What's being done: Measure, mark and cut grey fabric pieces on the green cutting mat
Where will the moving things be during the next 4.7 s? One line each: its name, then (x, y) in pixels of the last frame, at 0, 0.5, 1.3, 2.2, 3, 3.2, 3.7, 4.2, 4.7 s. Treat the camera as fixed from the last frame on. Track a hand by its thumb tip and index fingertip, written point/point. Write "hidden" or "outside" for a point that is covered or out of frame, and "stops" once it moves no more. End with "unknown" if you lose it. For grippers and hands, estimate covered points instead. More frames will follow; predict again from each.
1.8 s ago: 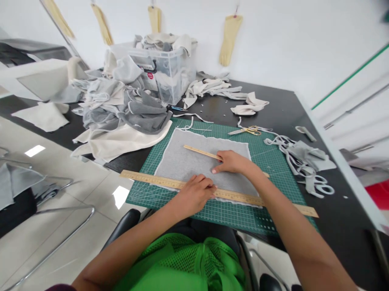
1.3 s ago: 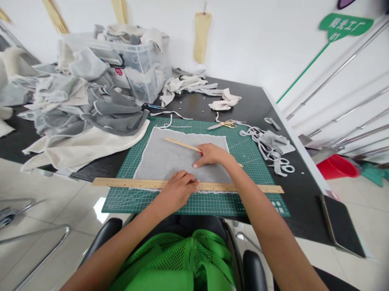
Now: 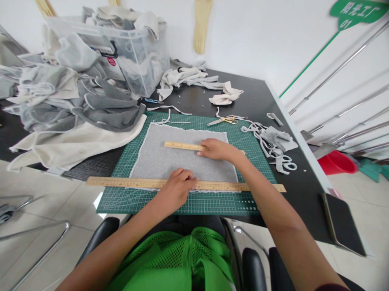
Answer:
long wooden ruler: (187, 185) (189, 185) (195, 185) (191, 185) stops
pink tailor's chalk: hidden hidden hidden hidden hidden hidden (216, 158) (205, 158) (206, 158)
left hand: (192, 185)/(200, 184) (192, 184)/(199, 183) (193, 188)/(196, 186) (193, 188)/(199, 188) (194, 187)/(200, 182) (193, 186)/(199, 182) (191, 184)/(199, 183) (191, 183)/(193, 186) (190, 184)/(191, 188)
right hand: (198, 154)/(204, 152) (197, 155)/(202, 145) (205, 192)/(201, 177) (196, 194)/(198, 178) (214, 173)/(213, 163) (213, 172)/(213, 163) (216, 168)/(212, 163) (204, 161)/(200, 162) (205, 164)/(200, 162)

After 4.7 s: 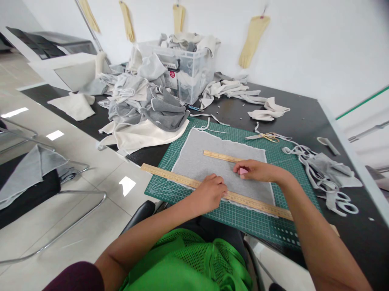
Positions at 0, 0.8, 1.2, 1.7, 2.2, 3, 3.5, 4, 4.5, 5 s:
long wooden ruler: (225, 194) (221, 193) (219, 193) (219, 193) (218, 191) (216, 192) (216, 192) (215, 192) stops
pink tailor's chalk: (243, 171) (241, 174) (228, 197) hidden hidden hidden hidden hidden hidden hidden
left hand: (225, 193)/(225, 197) (214, 192)/(221, 200) (219, 193)/(224, 196) stops
right hand: (241, 177)/(235, 174) (239, 174)/(237, 172) (236, 202)/(227, 196) (240, 210)/(229, 203) (238, 209)/(226, 201) (233, 204)/(224, 201) (229, 206)/(217, 198) (257, 215)/(244, 208) (245, 213)/(233, 204) (292, 229)/(274, 218)

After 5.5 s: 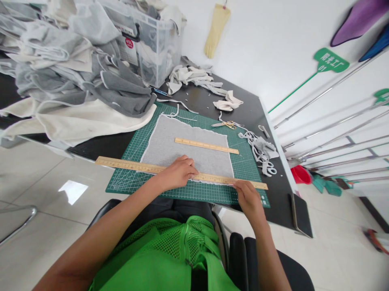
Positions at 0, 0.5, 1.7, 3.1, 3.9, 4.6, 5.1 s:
long wooden ruler: (187, 174) (188, 175) (189, 175) (195, 176) (200, 177) (204, 177) (206, 178)
left hand: (193, 174)/(197, 178) (192, 174)/(197, 178) (195, 165)/(192, 174) (185, 174)/(189, 172) (188, 184)/(194, 182) (189, 185)/(188, 183) (163, 180)/(167, 178)
right hand: (237, 187)/(233, 186) (218, 184)/(213, 183) (192, 180)/(185, 180) (188, 201)/(195, 184) (190, 204)/(196, 185) stops

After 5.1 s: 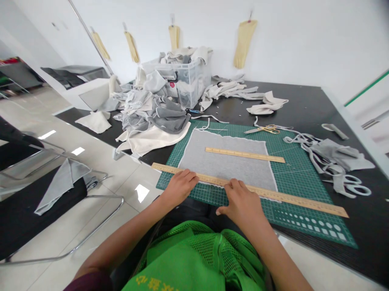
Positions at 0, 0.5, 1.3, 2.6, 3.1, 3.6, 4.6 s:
long wooden ruler: (236, 187) (236, 186) (236, 187) (237, 186) (232, 185) (224, 181) (238, 151)
pink tailor's chalk: hidden hidden hidden hidden (227, 172) (233, 165) (241, 147)
left hand: (194, 183)/(198, 182) (174, 178)/(182, 178) (193, 181)/(199, 183) (183, 177)/(186, 178) (228, 172)/(228, 176) (234, 167)/(234, 167) (243, 147)/(242, 149)
right hand: (220, 209)/(227, 193) (220, 208)/(227, 192) (221, 209)/(227, 192) (221, 209)/(227, 193) (222, 189)/(227, 190) (228, 184)/(225, 177) (241, 152)/(247, 151)

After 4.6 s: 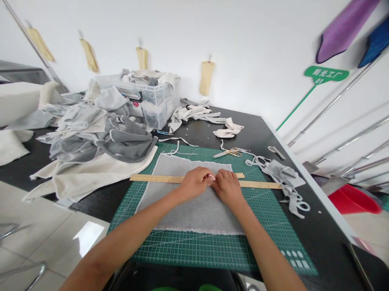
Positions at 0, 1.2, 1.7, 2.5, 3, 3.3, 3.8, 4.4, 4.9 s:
short wooden ruler: (214, 175) (215, 178) (255, 172) (259, 174) stops
long wooden ruler: (208, 182) (221, 178) (266, 183) (271, 193) stops
pink tailor's chalk: (211, 178) (210, 180) (210, 179) (213, 182) (244, 169) (270, 180) (271, 182) stops
rectangular grey fabric piece: (189, 192) (189, 192) (189, 192) (189, 192) (189, 192) (195, 192) (186, 181) stops
left hand: (213, 177)/(212, 179) (213, 182)/(213, 175) (213, 180)/(210, 175) (215, 183)/(213, 171) (202, 174)/(203, 163) (191, 165)/(187, 159) (180, 160)/(179, 154) (187, 175)/(188, 160) (192, 171)/(189, 159)
right hand: (211, 181)/(216, 178) (216, 181)/(225, 179) (255, 174)/(261, 171) (227, 171)/(224, 166) (246, 168)/(243, 167) (274, 178)/(271, 176) (257, 170)/(257, 167) (225, 155)/(224, 151) (229, 157)/(230, 156)

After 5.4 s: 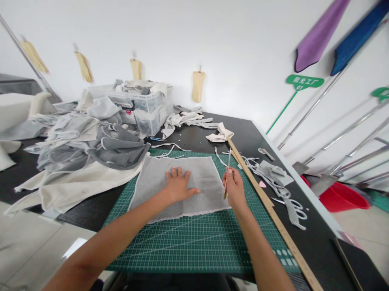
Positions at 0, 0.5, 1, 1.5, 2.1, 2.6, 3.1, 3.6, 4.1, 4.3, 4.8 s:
rectangular grey fabric piece: (179, 186) (201, 197) (199, 205) (193, 198) (195, 205) (196, 206) (197, 205) (197, 204) (196, 205) (194, 205) (196, 208)
gold-handled scissors: (227, 177) (229, 175) (218, 184) (198, 191) (217, 222) outside (207, 270) (214, 212) (216, 229) outside outside
left hand: (199, 192)/(189, 171) (205, 205)/(208, 178) (188, 224)/(195, 194) (182, 264)/(183, 230) (179, 252)/(178, 228) (175, 277)/(179, 254) (175, 255)/(173, 252) (175, 256)/(172, 252) (172, 252)/(172, 254) (172, 248)/(172, 250) (171, 266)/(172, 256)
right hand: (228, 170)/(226, 169) (231, 179)/(230, 167) (231, 172)/(208, 173) (207, 186)/(200, 189) (223, 220)/(221, 215) outside (220, 287)/(213, 264) (214, 215)/(217, 211) (223, 244)/(221, 227) outside outside

